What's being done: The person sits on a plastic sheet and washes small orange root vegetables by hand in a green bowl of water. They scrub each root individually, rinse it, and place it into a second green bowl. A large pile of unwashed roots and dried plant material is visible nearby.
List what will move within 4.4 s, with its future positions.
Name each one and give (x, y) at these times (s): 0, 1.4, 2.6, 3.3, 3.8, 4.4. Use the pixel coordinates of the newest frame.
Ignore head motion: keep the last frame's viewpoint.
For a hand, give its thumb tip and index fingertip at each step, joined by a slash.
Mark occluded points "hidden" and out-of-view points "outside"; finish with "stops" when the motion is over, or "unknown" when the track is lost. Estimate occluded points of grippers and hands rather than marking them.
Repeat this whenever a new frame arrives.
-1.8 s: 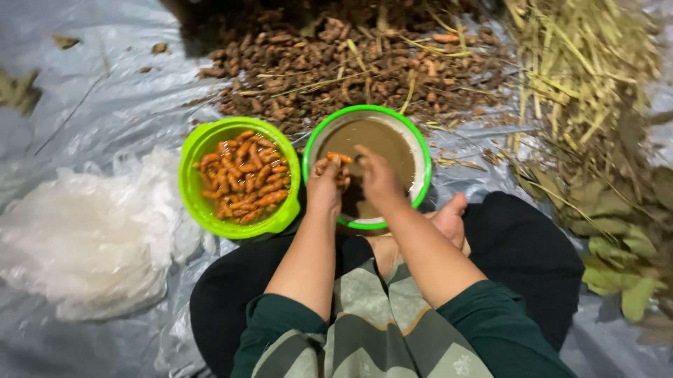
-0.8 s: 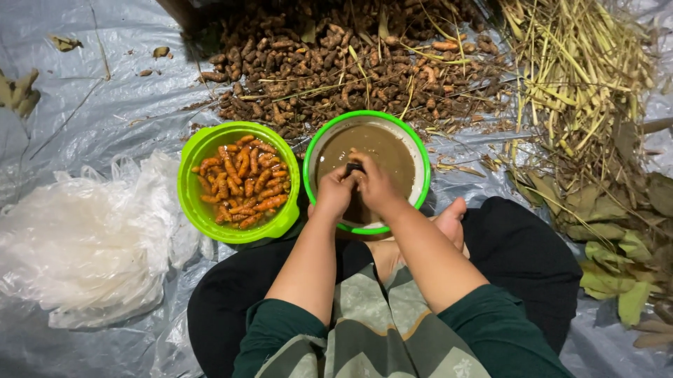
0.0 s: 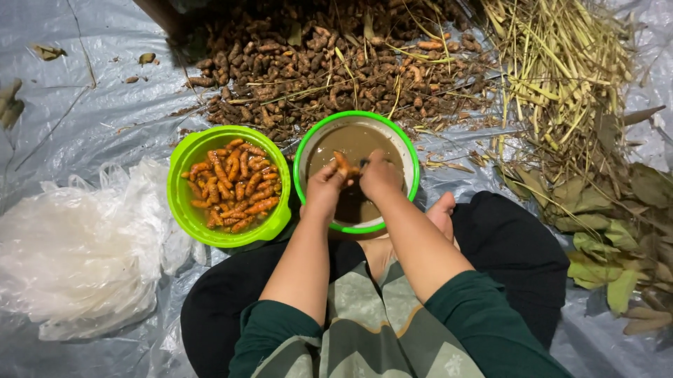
orange turmeric root: (345, 167) (328, 164) (347, 176) (344, 170) stops
small black scrubber: (364, 164) (352, 173) (347, 159) (359, 156) (369, 154) (373, 157)
left hand: (344, 169)/(341, 159) (327, 164)/(323, 158) (342, 169)/(349, 169) (334, 158)/(345, 160) (336, 163)/(344, 169) (337, 162)/(343, 170)
right hand: (365, 164)/(373, 164) (356, 170)/(358, 165) (351, 160)/(356, 157) (366, 150)/(368, 150) (373, 145)/(369, 136) (359, 163)/(356, 165)

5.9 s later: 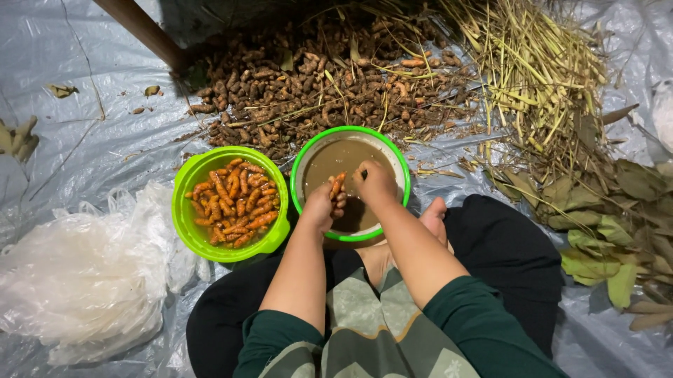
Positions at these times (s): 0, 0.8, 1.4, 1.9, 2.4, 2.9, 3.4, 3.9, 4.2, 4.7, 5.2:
small black scrubber: (363, 175) (365, 175) (361, 175) (358, 176) (362, 177) (357, 180) (351, 182) (345, 184) (343, 191) (350, 185) (357, 179)
left hand: (331, 175)/(342, 188) (343, 185)/(352, 188) (323, 177)/(346, 178) (341, 184)/(356, 195) (348, 188)/(356, 192) (336, 182)/(339, 179) (349, 186)/(351, 179) (348, 193)/(350, 191) (340, 188)/(341, 186) (344, 189)/(344, 185) (324, 180)/(328, 172)
right hand: (358, 176)/(361, 175) (354, 167)/(357, 169) (354, 183)/(360, 187) (354, 176)/(353, 170) (350, 174)/(356, 173) (361, 194)/(363, 187) (345, 172)/(352, 174) (343, 170)/(344, 175) (350, 183)/(350, 183) (351, 176)/(355, 179) (359, 185)/(358, 175)

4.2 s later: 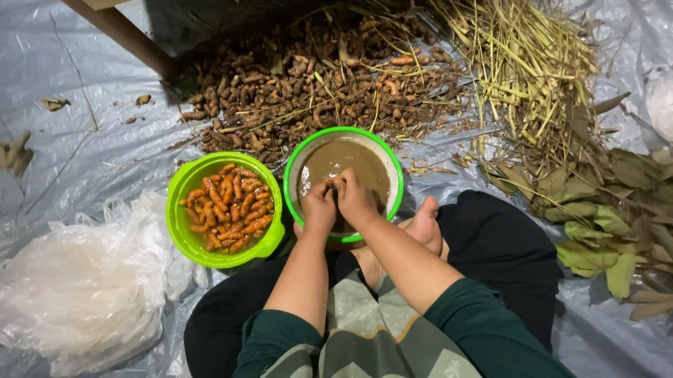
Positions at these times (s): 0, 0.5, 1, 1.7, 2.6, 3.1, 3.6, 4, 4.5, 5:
small black scrubber: (335, 190) (343, 184) (350, 178) (339, 190) (354, 175) (357, 173) (345, 169) (338, 181) (348, 172) (354, 177)
left hand: (333, 188)/(334, 186) (337, 188)/(337, 185) (316, 180)/(320, 172) (331, 198)/(332, 183) (340, 190)/(333, 180) (329, 184)/(332, 177) (342, 189)/(347, 186) (330, 187)/(336, 180) (336, 185)/(339, 177) (339, 190)/(343, 180)
right hand: (342, 182)/(342, 182) (343, 175)/(348, 178) (352, 184)/(350, 173) (340, 190)/(330, 184) (350, 168)/(355, 171) (356, 168)/(356, 165) (347, 165)/(348, 164) (342, 177)/(337, 174) (346, 166)/(346, 166) (348, 169)/(349, 170)

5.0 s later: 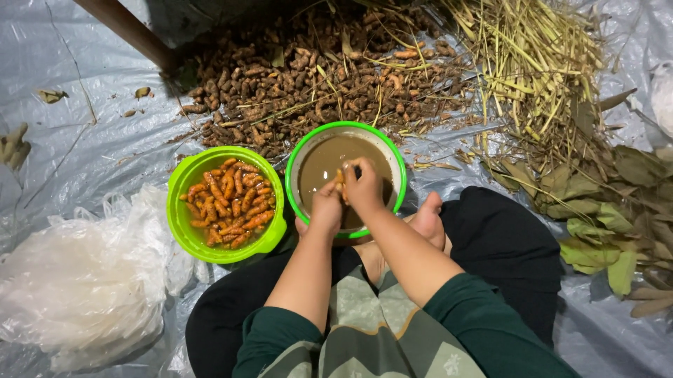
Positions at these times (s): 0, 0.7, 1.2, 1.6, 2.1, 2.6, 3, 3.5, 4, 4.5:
orange turmeric root: (340, 182) (347, 184) (339, 186) (350, 181) (341, 173) (354, 178) (336, 174) (343, 180) (340, 172) (343, 178)
left hand: (339, 184)/(343, 174) (338, 179)/(342, 169) (331, 177)/(334, 174) (350, 181)/(342, 165) (340, 178)/(333, 163) (359, 186)/(356, 172) (342, 180)/(329, 169) (352, 186)/(346, 174) (340, 177)/(340, 166) (351, 184)/(345, 186)
right hand: (349, 164)/(351, 165) (356, 158)/(357, 159) (343, 166)/(345, 165) (358, 158)/(361, 158) (361, 165)/(365, 161) (361, 158)/(369, 161) (360, 180)/(362, 175) (353, 166)/(357, 167) (354, 161)/(349, 156) (349, 174)/(338, 159)

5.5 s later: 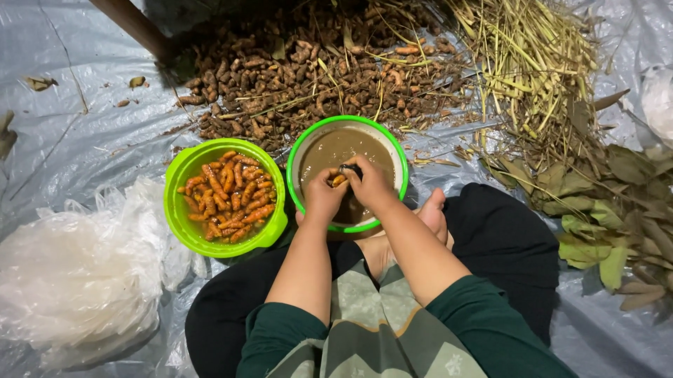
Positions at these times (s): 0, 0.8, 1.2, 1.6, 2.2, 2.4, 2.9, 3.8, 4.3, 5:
orange turmeric root: (338, 178) (329, 173) (333, 174) (338, 175) (347, 177) (333, 178) (348, 179) (332, 172) (306, 192) (324, 198)
small black scrubber: (351, 170) (346, 179) (352, 181) (355, 177) (363, 181) (367, 170) (362, 166) (342, 182) (343, 185) (349, 181)
left hand: (348, 182)/(340, 171) (320, 169)/(325, 170) (329, 172)/(334, 172) (334, 172)/(338, 175) (356, 188)/(340, 170) (328, 173)/(339, 169) (351, 185)/(354, 186) (327, 179)/(328, 175) (312, 189)/(296, 177) (315, 188)/(318, 187)
right hand: (347, 170)/(346, 164) (341, 176)/(341, 166) (345, 174)/(344, 165) (353, 173)/(349, 170) (365, 166)/(363, 171) (371, 156)/(374, 152) (354, 159)/(359, 162) (337, 185)/(346, 180) (348, 191)/(347, 181) (349, 177)/(348, 166)

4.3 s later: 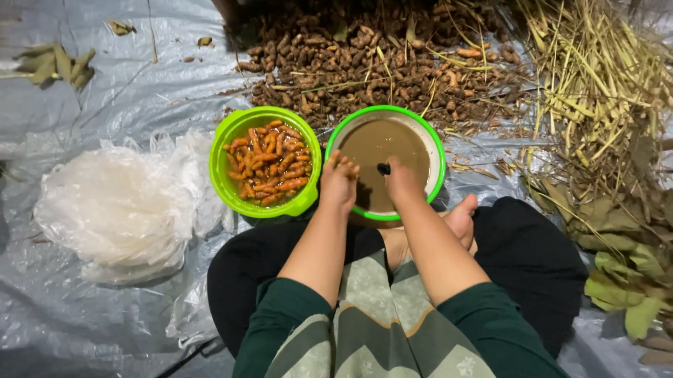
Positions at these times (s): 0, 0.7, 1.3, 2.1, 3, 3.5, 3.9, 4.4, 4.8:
orange turmeric root: (346, 167) (363, 175) (357, 169) (365, 180) (370, 167) (358, 160) (374, 171) stops
small black scrubber: (384, 168) (393, 163) (385, 161) (366, 162) (385, 156) (382, 155) (387, 157) (380, 161) (371, 162)
left hand: (353, 165)/(338, 151) (357, 164)/(361, 164) (351, 162)/(360, 156) (368, 176)/(374, 173) (377, 168)/(375, 163) (358, 154)/(360, 153) (376, 172)/(382, 165) (374, 173)/(372, 172) (366, 171)/(375, 175)
right hand: (387, 175)/(388, 165) (394, 159)/(396, 148) (377, 163)/(388, 157) (365, 174)/(360, 152) (377, 152)/(378, 147) (384, 144)/(380, 135) (374, 155)/(375, 150) (372, 160)/(374, 155) (374, 164)/(364, 155)

